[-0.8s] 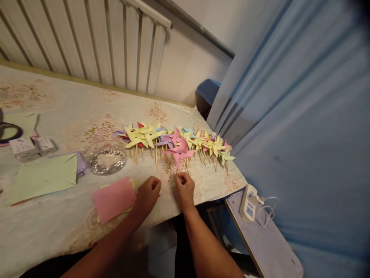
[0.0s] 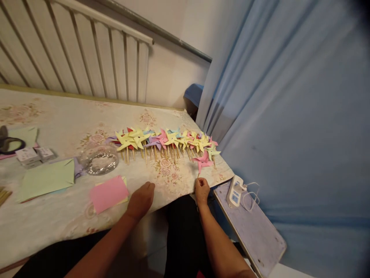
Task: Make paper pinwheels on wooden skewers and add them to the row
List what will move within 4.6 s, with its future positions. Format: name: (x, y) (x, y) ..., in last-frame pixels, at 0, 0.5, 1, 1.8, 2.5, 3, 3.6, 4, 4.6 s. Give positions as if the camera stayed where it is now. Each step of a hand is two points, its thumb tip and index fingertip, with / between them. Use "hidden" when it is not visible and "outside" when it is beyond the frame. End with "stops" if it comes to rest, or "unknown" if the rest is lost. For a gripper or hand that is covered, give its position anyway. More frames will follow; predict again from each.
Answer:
pink paper pinwheel on a skewer: (202, 161) (203, 160) (199, 151) (186, 145) (183, 143) stops
right hand: (199, 180)/(197, 181) (199, 180)/(196, 180) (198, 170)/(195, 170) (188, 164)/(185, 165) (185, 161)/(182, 162) (184, 161)/(182, 161) (184, 160)/(182, 161) (184, 161)/(182, 161) (189, 162)/(186, 163)

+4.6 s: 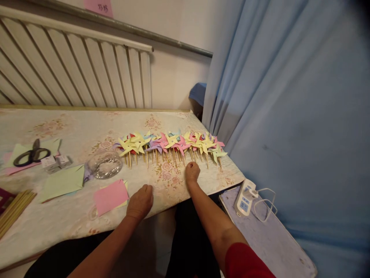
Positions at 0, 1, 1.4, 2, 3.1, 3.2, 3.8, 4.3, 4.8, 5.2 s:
yellow paper pinwheel on a skewer: (205, 144) (205, 144) (205, 144) (205, 144) (205, 144) (205, 144) (175, 161) (168, 174) stops
right hand: (191, 165)/(188, 166) (198, 171)/(195, 172) (198, 171)/(195, 172) (208, 168)/(204, 168) (210, 165)/(207, 165) (211, 165)/(208, 165) (194, 177)/(193, 180) (205, 165)/(203, 166) (204, 160)/(202, 161) (204, 160)/(202, 160)

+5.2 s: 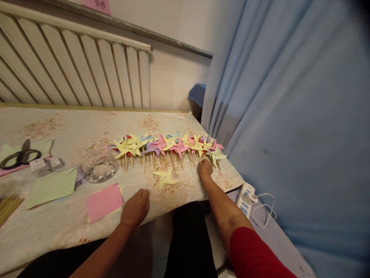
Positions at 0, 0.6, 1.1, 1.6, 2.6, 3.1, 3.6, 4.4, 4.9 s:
yellow paper pinwheel on a skewer: (198, 146) (206, 153) (180, 176) (176, 180) stops
pink paper pinwheel on a skewer: hidden (197, 143) (197, 143) (197, 143) (197, 143) (204, 142) (152, 167) (143, 179) (143, 179)
right hand: (202, 162)/(201, 163) (210, 172)/(207, 173) (196, 185)/(196, 188) (198, 165)/(197, 167) (198, 164)/(196, 165) (203, 164)/(200, 166) (168, 192)/(169, 197) (183, 172)/(181, 173) (185, 160)/(183, 162)

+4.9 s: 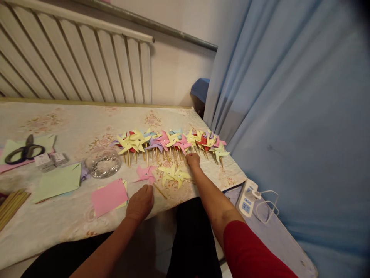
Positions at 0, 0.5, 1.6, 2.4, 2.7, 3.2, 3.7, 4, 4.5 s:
right hand: (188, 157)/(186, 158) (184, 155)/(187, 153) (192, 155)/(190, 155) (188, 161)/(186, 163) (189, 160)/(186, 161) (187, 159)/(186, 161) (197, 171)/(195, 173) (198, 181)/(197, 182) (197, 180)/(196, 182)

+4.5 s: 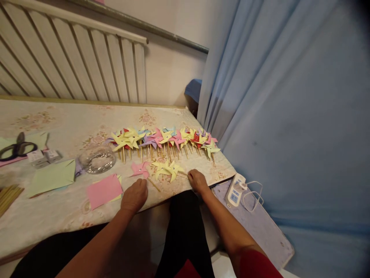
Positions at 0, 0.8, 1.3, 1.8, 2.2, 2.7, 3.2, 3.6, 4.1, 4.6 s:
yellow paper pinwheel on a skewer: (162, 168) (162, 168) (162, 168) (162, 168) (162, 168) (162, 168) (162, 168) (165, 162) (205, 138) (203, 136)
yellow paper pinwheel on a skewer: (173, 169) (191, 137) stops
right hand: (190, 175)/(188, 177) (196, 155)/(193, 155) (195, 153)/(192, 153) (194, 153)/(191, 153) (194, 161)/(191, 162) (189, 175)/(189, 177) (187, 178)/(185, 181) (188, 177)/(187, 178) (203, 161)/(201, 161) (205, 159)/(202, 158)

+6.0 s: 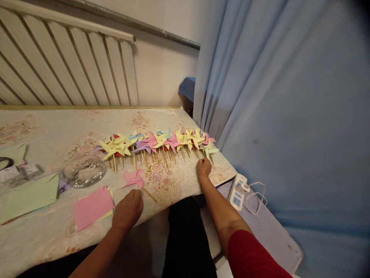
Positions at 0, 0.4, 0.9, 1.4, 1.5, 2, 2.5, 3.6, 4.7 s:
right hand: (203, 161)/(199, 161) (203, 161)/(200, 161) (203, 161)/(201, 161) (204, 162)/(202, 161) (205, 163)/(203, 163) (178, 178)/(176, 180) (152, 195)/(153, 195) (152, 195)/(152, 196) (161, 190)/(159, 192)

